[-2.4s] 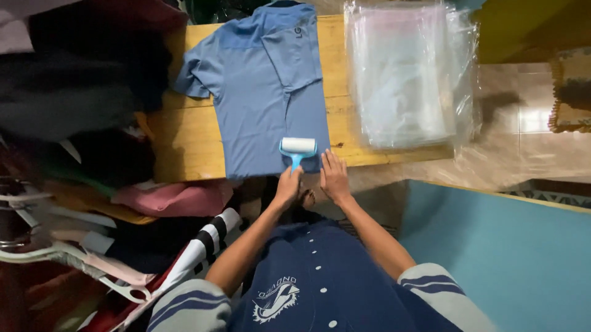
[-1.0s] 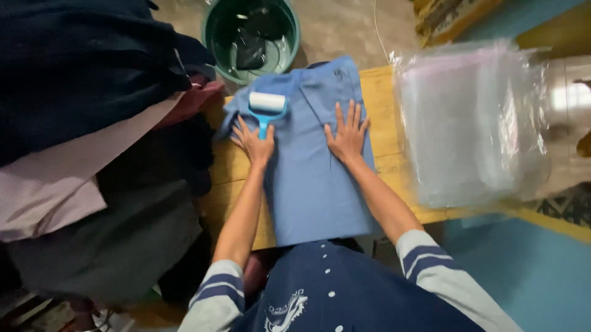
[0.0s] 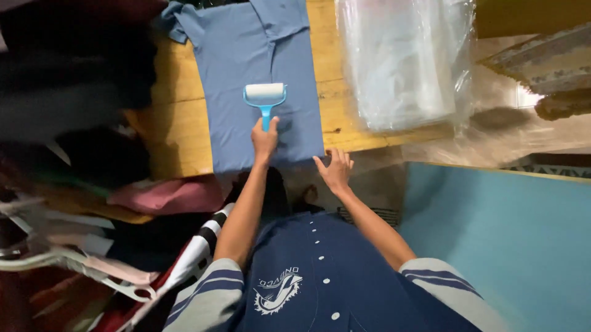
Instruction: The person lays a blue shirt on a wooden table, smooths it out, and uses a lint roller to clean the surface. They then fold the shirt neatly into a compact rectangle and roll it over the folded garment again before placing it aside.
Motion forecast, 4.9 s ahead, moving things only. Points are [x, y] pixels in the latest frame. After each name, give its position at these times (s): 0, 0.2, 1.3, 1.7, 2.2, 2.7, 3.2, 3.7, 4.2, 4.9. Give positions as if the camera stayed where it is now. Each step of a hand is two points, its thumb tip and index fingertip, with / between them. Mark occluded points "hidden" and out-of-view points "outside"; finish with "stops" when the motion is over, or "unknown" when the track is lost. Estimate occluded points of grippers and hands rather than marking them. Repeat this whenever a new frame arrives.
blue-handled lint roller: [265, 100] [264, 121] [267, 122] [291, 76] [291, 107] [221, 64] [221, 73] [237, 63] [298, 122] [303, 150]
left hand: [276, 118]/[273, 127] [272, 136]/[270, 145] [279, 136]/[280, 148] [301, 85]/[300, 95] [294, 121]/[296, 132] [227, 81]/[231, 94] [228, 93]/[226, 102] [245, 83]/[243, 94] [304, 140]/[306, 145] [306, 164]/[306, 173]
right hand: [313, 159]/[327, 150] [317, 157]/[322, 155] [314, 145]/[318, 137] [302, 153]/[306, 128] [297, 147]/[304, 125] [261, 50]/[273, 29] [255, 38]/[265, 17] [289, 45]/[297, 24] [314, 157]/[320, 137] [324, 164]/[326, 144]

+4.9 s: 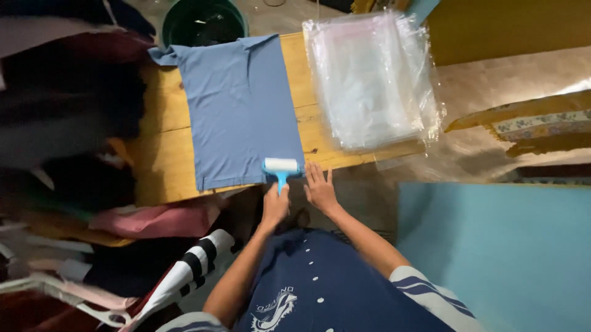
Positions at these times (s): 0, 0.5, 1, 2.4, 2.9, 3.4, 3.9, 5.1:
blue shirt: [240, 111] [240, 111] [240, 111] [249, 105] [245, 102] [241, 111] [245, 117] [256, 110]
blue-handled lint roller: [282, 172] [352, 69] [367, 67] stops
left hand: [285, 185]/[286, 194] [363, 85]/[361, 89] [244, 115]/[240, 107] [249, 194]/[240, 179] [214, 104]/[206, 87] [197, 112]/[183, 97] [192, 101]/[186, 104] [236, 99]/[238, 86]
right hand: [305, 186]/[305, 165] [304, 184]/[304, 168] [299, 157]/[307, 147] [280, 176]/[286, 156] [263, 99]/[272, 80] [258, 104]/[262, 87] [233, 64]/[230, 48] [222, 61]/[225, 62]

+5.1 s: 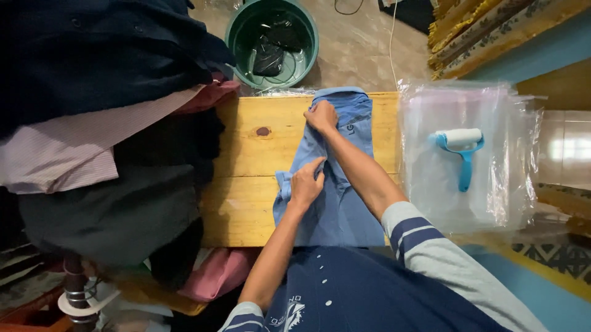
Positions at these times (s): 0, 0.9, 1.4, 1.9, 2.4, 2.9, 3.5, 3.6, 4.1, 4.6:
blue shirt: [334, 175] [330, 178] [331, 174] [332, 169] [337, 172] [336, 170] [338, 175] [338, 172] [348, 165] [345, 166]
left hand: [322, 171]/[326, 157] [302, 195]/[288, 187] [312, 209]/[306, 208] [293, 192]/[290, 190] [291, 199]/[287, 195] [299, 218]/[293, 215] [306, 142]/[312, 130] [307, 124]/[315, 109] [310, 106]/[306, 106] [310, 124]/[306, 105]
right hand: [306, 113]/[308, 113] [313, 101]/[311, 103] [315, 104]/[319, 99] [317, 176]/[319, 177] [340, 162]/[352, 145] [346, 167]/[351, 154] [350, 163]/[353, 156] [352, 164]/[354, 153] [390, 136]/[390, 129] [379, 137]/[391, 123]

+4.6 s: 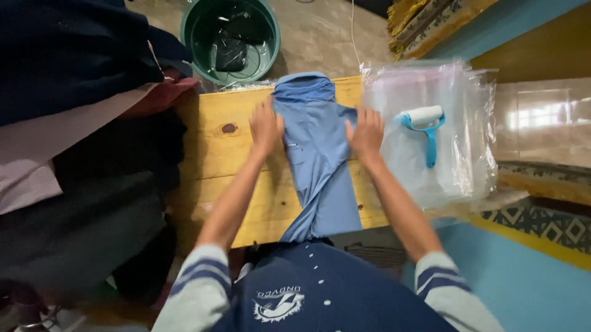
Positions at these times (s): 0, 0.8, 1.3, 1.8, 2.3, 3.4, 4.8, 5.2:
blue shirt: [317, 155] [318, 154] [318, 154] [314, 154] [313, 154] [304, 156] [311, 162] [311, 163]
left hand: [277, 116]/[270, 97] [277, 103]/[274, 94] [269, 94]/[268, 95] [274, 103]/[270, 96] [258, 100]/[255, 96] [280, 147]/[273, 134] [294, 249]/[280, 236] [302, 252]/[292, 244]
right hand: [347, 123]/[357, 107] [308, 187]/[320, 190] [313, 187]/[316, 190] [306, 195]/[310, 196] [300, 197]/[306, 195] [321, 157]/[319, 151] [294, 215]/[295, 209] [299, 228]/[306, 213]

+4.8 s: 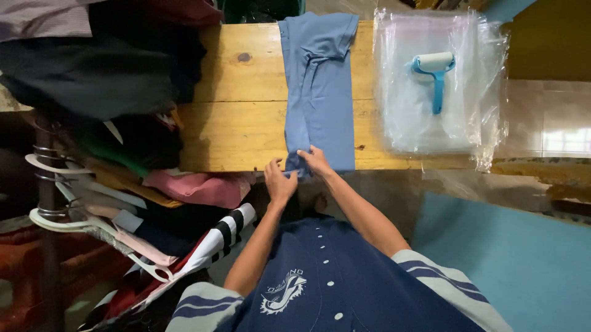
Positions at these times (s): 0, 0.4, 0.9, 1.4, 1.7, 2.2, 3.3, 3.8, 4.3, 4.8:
left hand: [293, 175]/[281, 160] [301, 183]/[292, 176] [300, 179]/[283, 179] [278, 117]/[277, 116] [277, 73]/[276, 76] [282, 64]/[282, 68] [289, 127]/[280, 134] [291, 143]/[287, 144] [295, 150]/[288, 150] [297, 163]/[290, 161]
right hand: [298, 150]/[300, 148] [301, 157]/[310, 147] [310, 174]/[319, 177] [313, 90]/[313, 89] [302, 60]/[305, 65] [311, 53]/[315, 54] [309, 129]/[314, 128] [313, 139]/[319, 135] [308, 160]/[319, 157] [318, 172]/[329, 180]

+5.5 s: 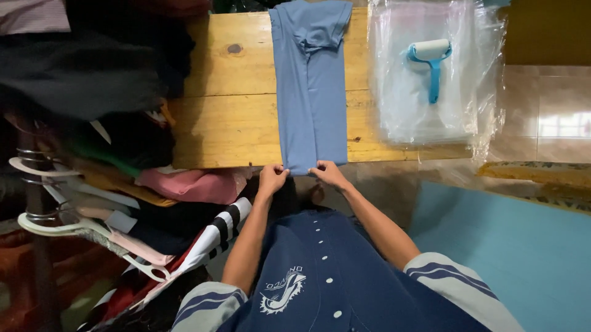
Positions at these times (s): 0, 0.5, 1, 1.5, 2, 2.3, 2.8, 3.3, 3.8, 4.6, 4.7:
blue shirt: [310, 85] [311, 90] [311, 83] [311, 81] [311, 87] [312, 84] [317, 86] [311, 68] [315, 72] [316, 77] [316, 81]
left hand: [289, 171]/[284, 170] [277, 169]/[278, 171] [271, 172]/[267, 173] [284, 142]/[278, 149] [288, 153]/[276, 162] [274, 96]/[272, 100] [272, 52]/[268, 56] [263, 20]/outside [299, 40]/[298, 20] [297, 57]/[295, 58] [293, 59]/[290, 62]
right hand: [309, 170]/[316, 173] [308, 174]/[316, 175] [311, 168]/[323, 172] [308, 137]/[316, 115] [321, 135]/[328, 123] [319, 79]/[331, 64] [338, 51]/[348, 44] [344, 41]/[353, 37] [333, 38]/[348, 33] [300, 60]/[312, 26] [297, 68]/[305, 37]

